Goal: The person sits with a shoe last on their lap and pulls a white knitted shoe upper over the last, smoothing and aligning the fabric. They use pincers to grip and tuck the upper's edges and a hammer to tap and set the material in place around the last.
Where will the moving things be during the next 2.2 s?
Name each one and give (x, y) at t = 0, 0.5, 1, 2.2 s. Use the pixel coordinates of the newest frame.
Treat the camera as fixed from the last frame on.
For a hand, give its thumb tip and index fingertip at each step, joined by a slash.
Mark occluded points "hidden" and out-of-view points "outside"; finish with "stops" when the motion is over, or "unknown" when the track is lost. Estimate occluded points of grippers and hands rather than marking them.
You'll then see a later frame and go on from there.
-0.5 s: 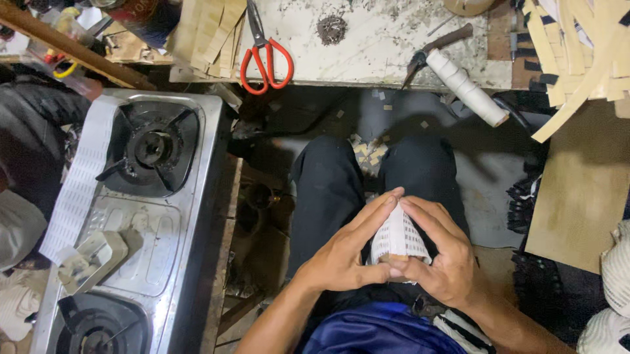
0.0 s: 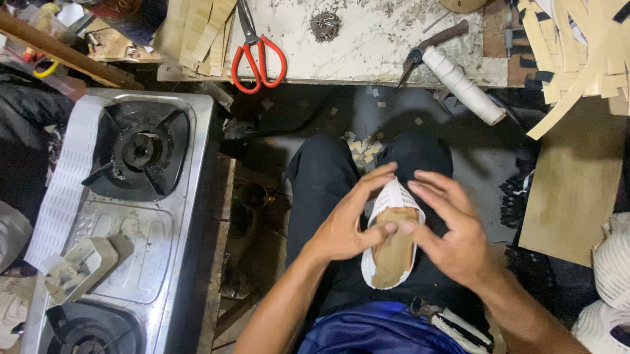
metal pincers with white-wrapped handles: (446, 321) (446, 321) (438, 319) (455, 254)
left hand: (392, 231)/(394, 177) (406, 210)/(411, 181) (396, 207)/(379, 158) (409, 236)/(411, 180)
right hand: (409, 222)/(412, 185) (424, 201)/(426, 192) (436, 330)/(434, 281) (437, 258)/(433, 265)

